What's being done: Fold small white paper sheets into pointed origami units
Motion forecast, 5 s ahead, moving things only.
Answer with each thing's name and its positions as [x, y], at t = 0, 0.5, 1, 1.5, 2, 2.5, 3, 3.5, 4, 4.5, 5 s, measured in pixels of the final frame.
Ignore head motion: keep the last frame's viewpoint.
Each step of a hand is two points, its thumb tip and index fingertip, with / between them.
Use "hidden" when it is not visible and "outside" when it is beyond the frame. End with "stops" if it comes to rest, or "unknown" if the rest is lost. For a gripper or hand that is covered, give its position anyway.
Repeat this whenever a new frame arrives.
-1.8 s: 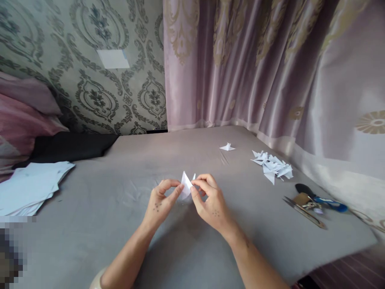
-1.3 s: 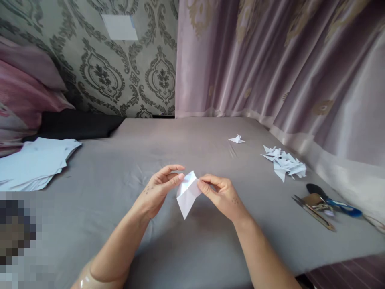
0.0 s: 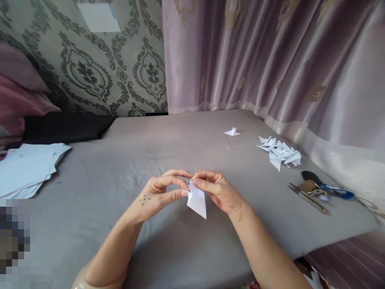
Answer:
folded white origami paper: [197, 200] [193, 185] [187, 177] [184, 177] [185, 177] [186, 173] [189, 171] [188, 172] [188, 176] [189, 181] [185, 182]
left hand: [187, 192]/[189, 194] [184, 183]/[185, 184] [183, 180]/[181, 176] [183, 178]/[182, 177] [181, 175]/[180, 174] [185, 176]/[184, 176] [183, 182]/[183, 180] [181, 179]/[184, 177] [186, 179]/[181, 178] [189, 177]/[186, 181] [188, 180]/[180, 192]
right hand: [195, 181]/[193, 185] [201, 169]/[196, 164] [195, 177]/[192, 174] [191, 179]/[188, 174] [192, 177]/[190, 172] [187, 181]/[187, 173] [194, 179]/[192, 178] [195, 178]/[192, 175] [191, 179]/[191, 176] [192, 177]/[188, 180] [187, 180]/[185, 184]

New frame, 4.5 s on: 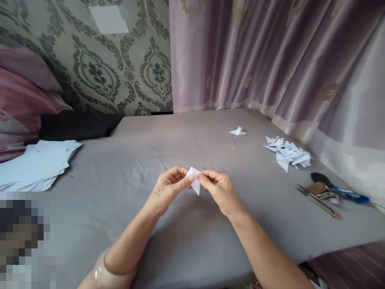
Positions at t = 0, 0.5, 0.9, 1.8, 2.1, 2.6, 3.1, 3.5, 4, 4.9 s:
folded white origami paper: [194, 179] [190, 180] [193, 175] [192, 173] [192, 171] [188, 172] [172, 167] [168, 167] [174, 173] [167, 172]
left hand: [194, 175]/[191, 179] [193, 178]/[185, 189] [192, 177]/[188, 178] [192, 178]/[190, 173] [190, 174]/[190, 173] [190, 172]/[191, 172] [172, 163]/[179, 168] [174, 165]/[175, 165] [175, 165]/[178, 172] [169, 160]/[172, 171]
right hand: [198, 175]/[193, 178] [192, 178]/[190, 182] [196, 173]/[194, 172] [195, 178]/[193, 178] [194, 179]/[198, 188] [193, 173]/[193, 168] [172, 164]/[171, 163] [168, 157]/[168, 162] [170, 161]/[175, 167] [167, 171]/[174, 176]

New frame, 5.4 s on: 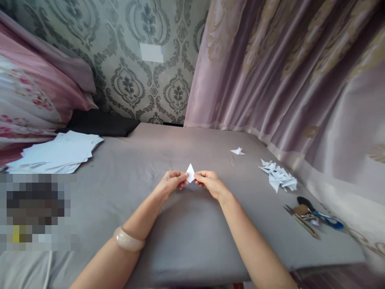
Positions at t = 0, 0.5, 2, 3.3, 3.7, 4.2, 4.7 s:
folded white origami paper: [190, 173] [191, 180] [191, 181] [191, 181] [191, 183] [192, 184] [194, 181]
left hand: [192, 174]/[189, 183] [188, 182]/[188, 181] [185, 180]/[188, 182] [185, 185]/[188, 189] [185, 191]/[186, 190] [189, 187]/[187, 181] [194, 180]/[190, 181]
right hand: [193, 175]/[192, 178] [194, 182]/[193, 184] [196, 185]/[194, 184] [197, 186]/[192, 186] [201, 191]/[193, 189] [195, 187]/[196, 180] [195, 185]/[195, 175]

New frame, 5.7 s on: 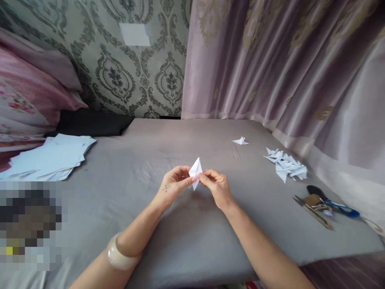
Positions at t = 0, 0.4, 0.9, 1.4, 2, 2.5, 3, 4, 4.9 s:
folded white origami paper: [196, 172] [194, 176] [193, 177] stops
left hand: [197, 177]/[193, 172] [193, 176]/[191, 177] [189, 177]/[188, 180] [191, 184]/[192, 181] [190, 184]/[191, 180] [190, 180]/[191, 180] [188, 178]/[190, 181] [190, 175]/[188, 178] [188, 177]/[187, 180]
right hand: [199, 175]/[200, 181] [195, 177]/[196, 176] [198, 177]/[195, 181] [199, 185]/[194, 181] [197, 185]/[194, 181] [199, 180]/[195, 182] [203, 182]/[196, 180] [197, 177]/[196, 180] [196, 177]/[197, 180]

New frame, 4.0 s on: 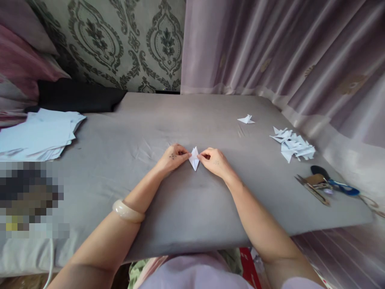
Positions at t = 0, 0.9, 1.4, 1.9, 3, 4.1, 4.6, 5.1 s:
folded white origami paper: [194, 159] [194, 159] [194, 159] [195, 159] [195, 160] [195, 159] [199, 149] [198, 149]
left hand: [191, 154]/[189, 157] [190, 157]/[188, 159] [190, 158]/[188, 161] [188, 162]/[193, 163] [189, 163]/[195, 163] [193, 157]/[192, 158] [198, 154]/[191, 146] [198, 154]/[196, 154]
right hand: [199, 156]/[198, 160] [198, 157]/[199, 159] [198, 157]/[199, 161] [206, 156]/[199, 154] [205, 159]/[200, 158] [201, 155]/[199, 157] [201, 154]/[203, 149] [207, 152]/[210, 149]

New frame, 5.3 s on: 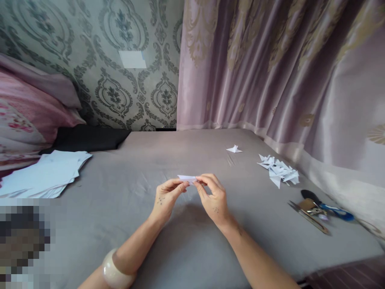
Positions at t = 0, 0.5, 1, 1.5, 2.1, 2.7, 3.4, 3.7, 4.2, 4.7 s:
folded white origami paper: [188, 180] [188, 178] [192, 184] [190, 187] [183, 186] [186, 183] [185, 188] [185, 186] [187, 193] [188, 193]
left hand: [188, 184]/[188, 184] [189, 180]/[189, 182] [190, 188]/[191, 183] [187, 190]/[189, 185] [183, 183]/[183, 185] [187, 186]/[183, 187] [188, 186]/[188, 185] [187, 186]/[188, 186] [190, 191]/[191, 194] [192, 192]/[192, 196]
right hand: [198, 183]/[195, 180] [193, 186]/[191, 183] [194, 183]/[191, 183] [193, 185]/[190, 185] [186, 184]/[183, 185] [186, 187]/[186, 189] [188, 186]/[187, 191] [188, 186]/[188, 181] [189, 188]/[190, 190] [190, 187]/[190, 191]

